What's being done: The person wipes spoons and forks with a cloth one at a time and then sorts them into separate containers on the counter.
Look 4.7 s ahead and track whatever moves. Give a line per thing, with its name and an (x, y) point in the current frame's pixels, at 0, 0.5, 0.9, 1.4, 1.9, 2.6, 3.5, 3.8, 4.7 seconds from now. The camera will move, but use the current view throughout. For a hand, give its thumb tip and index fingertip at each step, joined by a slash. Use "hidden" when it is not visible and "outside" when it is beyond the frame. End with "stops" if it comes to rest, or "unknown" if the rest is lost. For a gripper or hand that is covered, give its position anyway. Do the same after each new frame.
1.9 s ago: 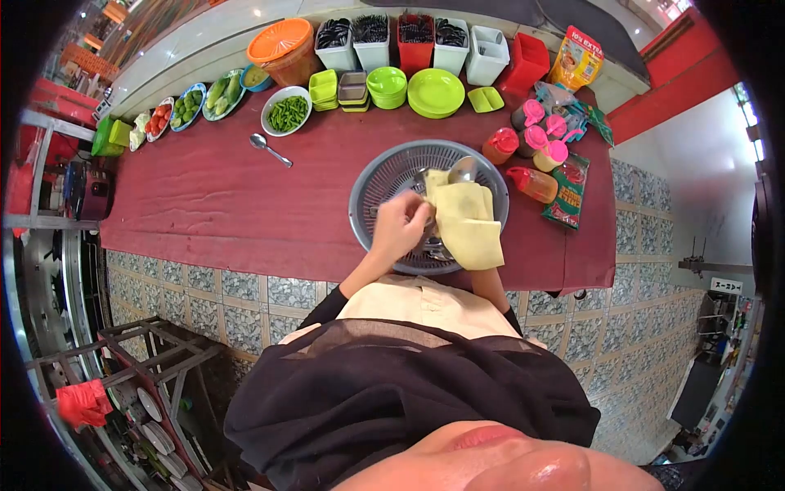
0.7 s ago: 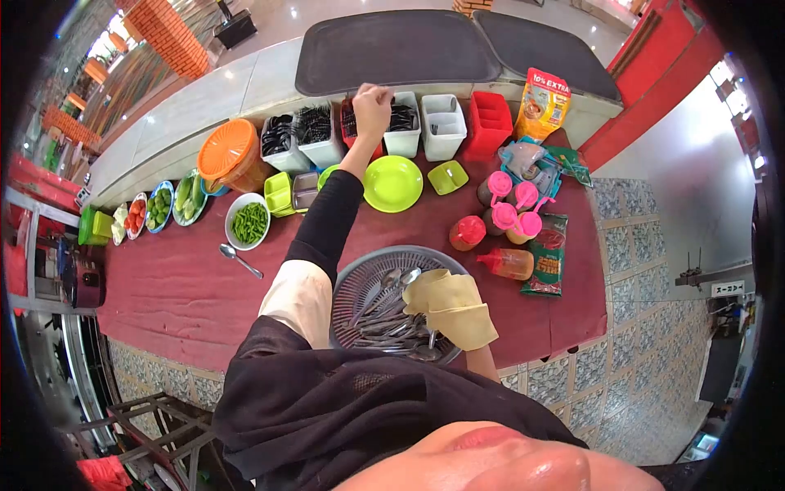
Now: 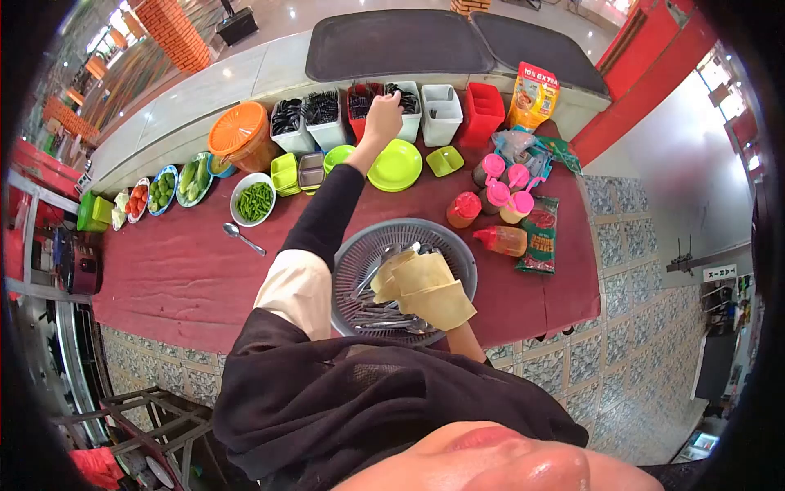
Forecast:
yellow cloth: (424, 287) (445, 294) (449, 298) (428, 296) (422, 294) (418, 306) (421, 307) (430, 301) (439, 289)
metal spoon: hidden hidden (375, 263) (414, 282) (406, 282) (395, 283) (380, 264) (360, 124) hidden
left hand: (401, 109)/(400, 97) (384, 278)/(380, 267) (374, 274)/(367, 269) (414, 305)/(416, 308) (405, 325)/(407, 328) (395, 314)/(399, 324) (371, 233)/(374, 232) (339, 117)/(338, 110) (392, 147)/(393, 139)
right hand: (408, 291)/(403, 273) (468, 291)/(449, 275) (471, 295)/(454, 279) (435, 296)/(429, 279) (412, 299)/(412, 279) (413, 306)/(409, 286) (408, 313)/(406, 298) (412, 298)/(413, 294) (432, 290)/(433, 270)

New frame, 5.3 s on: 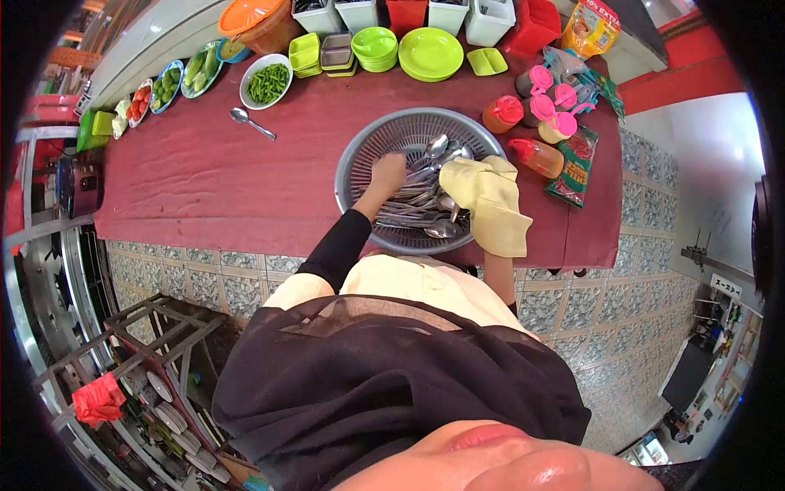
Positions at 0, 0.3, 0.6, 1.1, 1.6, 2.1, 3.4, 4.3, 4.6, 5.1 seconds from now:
yellow cloth: (487, 200) (489, 202) (468, 195) (468, 191) (470, 194) (464, 195) (466, 199) (475, 173) (481, 150) (510, 168)
metal spoon: hidden (410, 144) (452, 171) (437, 195) (433, 194) (462, 153) (450, 157) outside hidden hidden
left hand: (407, 173)/(401, 166) (395, 162)/(400, 150) (433, 196)/(438, 203) (421, 208)/(419, 220) (410, 209)/(407, 220) (430, 204)/(432, 219) (419, 161)/(418, 163) outside outside (426, 123)/(424, 116)
right hand: (479, 199)/(493, 178) (480, 203)/(495, 181) (472, 191)/(462, 174) (492, 182)/(477, 167) (494, 186)/(472, 167) (494, 186)/(469, 168) (465, 189)/(456, 168) (479, 155)/(469, 142) (474, 133)/(467, 118) (500, 171)/(525, 153)

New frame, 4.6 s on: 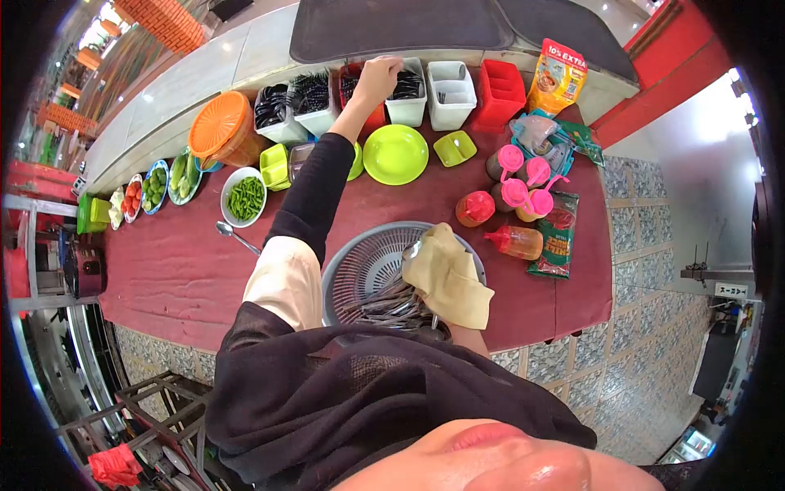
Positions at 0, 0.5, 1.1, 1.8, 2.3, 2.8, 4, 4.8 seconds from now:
yellow cloth: (446, 275) (477, 288) (479, 325) (429, 328) (418, 307) (429, 303) (405, 350) (397, 337)
metal spoon: hidden hidden (400, 250) (416, 316) (415, 318) (415, 320) (383, 314) (370, 278)
left hand: (399, 63)/(401, 56) (395, 242)/(392, 235) (395, 267)/(393, 260) (409, 334)/(411, 339) (404, 337)/(405, 341) (406, 347)/(407, 352) (394, 316)/(400, 309) (337, 239)/(340, 236)
right hand: (437, 261)/(431, 241) (467, 292)/(491, 270) (477, 324)/(494, 295) (421, 310)/(421, 295) (425, 304)/(422, 299) (435, 299)/(432, 291) (399, 332)/(399, 329) (399, 333)/(400, 326)

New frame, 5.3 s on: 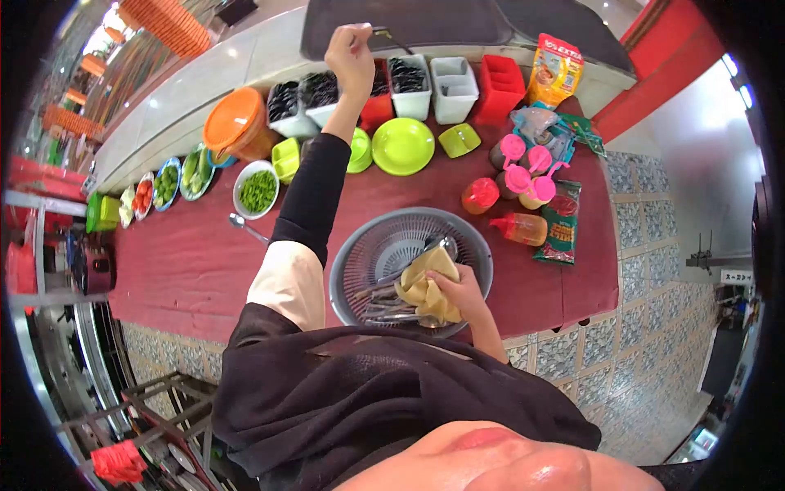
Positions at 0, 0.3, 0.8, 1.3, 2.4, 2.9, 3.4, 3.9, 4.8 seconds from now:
yellow cloth: (428, 282) (440, 277) (472, 256) (431, 275) (506, 288) (501, 287) (440, 287) (454, 292) (455, 281)
metal spoon: (390, 37) (407, 63) hidden hidden hidden hidden hidden hidden hidden
metal fork: hidden hidden hidden hidden (404, 284) (391, 285) (421, 297) (420, 298) (429, 249)
left hand: (365, 34)/(366, 33) (401, 53)/(406, 50) (407, 184)/(411, 179) (425, 319)/(408, 296) (398, 291)/(392, 284) (372, 295)/(370, 290) (421, 311)/(418, 312) (414, 319)/(411, 321) (412, 307)/(406, 308)
right hand: (431, 274)/(428, 274) (444, 268)/(440, 268) (518, 252)/(488, 226) (474, 255)/(441, 238) (512, 286)/(514, 267) (513, 286)/(507, 267) (450, 296)/(439, 277) (451, 293)/(446, 277) (475, 281)/(456, 271)

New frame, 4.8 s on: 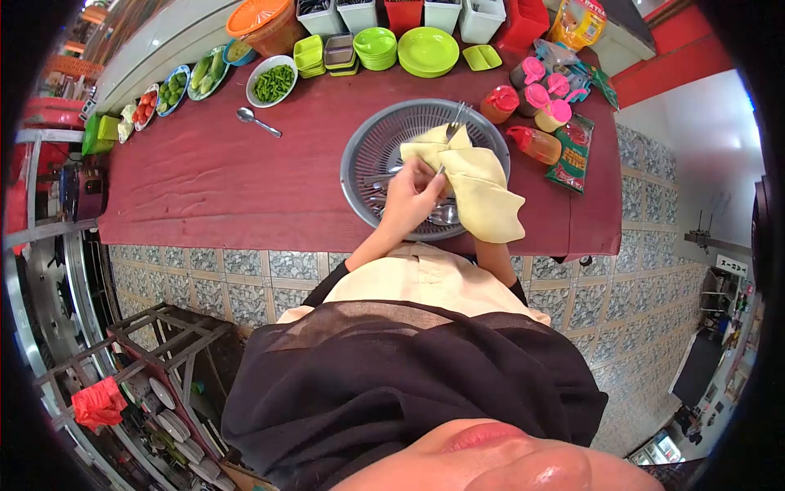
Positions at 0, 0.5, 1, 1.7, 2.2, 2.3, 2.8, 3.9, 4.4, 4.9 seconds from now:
yellow cloth: (470, 180) (465, 182) (477, 166) (505, 155) (510, 175) (511, 179) (452, 177) (475, 176) (478, 171) (476, 177)
metal fork: (451, 131) (425, 120) outside hidden hidden hidden hidden hidden hidden hidden
metal fork: hidden hidden hidden hidden (428, 163) (424, 168) hidden (452, 173) stops
left hand: (436, 172)/(429, 174) (422, 83)/(419, 88) outside (412, 40)/(414, 35) (415, 179)/(414, 169) (408, 178)/(408, 170) (444, 179)/(442, 188) (445, 191)/(447, 207) stops
right hand: (490, 183)/(472, 170) (485, 166)/(465, 153) (484, 157)/(473, 151) (495, 146)/(492, 152) (504, 175)/(505, 177) (505, 178)/(507, 179) (464, 186)/(461, 185) (474, 177)/(470, 169) (476, 171)/(474, 160) (473, 175)/(471, 160)

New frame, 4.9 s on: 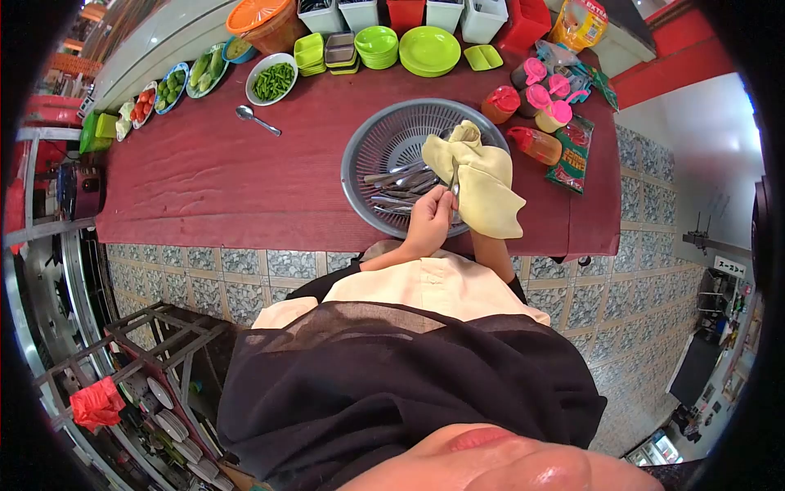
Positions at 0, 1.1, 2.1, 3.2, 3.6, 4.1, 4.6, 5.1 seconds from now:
yellow cloth: (477, 177) (464, 191) (487, 167) (517, 189) (461, 182) (483, 172) (483, 173) (466, 190)
metal fork: (454, 176) (403, 108) hidden hidden hidden hidden hidden hidden
metal fork: hidden hidden hidden (411, 164) (460, 140) (455, 178) (460, 177) (454, 141)
left hand: (450, 194)/(453, 209) (366, 62)/(361, 67) outside (405, 172)/(399, 168) (447, 184)/(450, 192) (448, 204)/(449, 212) (454, 201)/(455, 211) (448, 193)/(450, 203)
right hand: (475, 175)/(473, 161) (464, 198)/(460, 178) (475, 162)/(474, 153) (504, 191)/(514, 170) (461, 189)/(459, 173) (476, 165)/(470, 153) (482, 169)/(475, 158) (476, 185)/(464, 178)

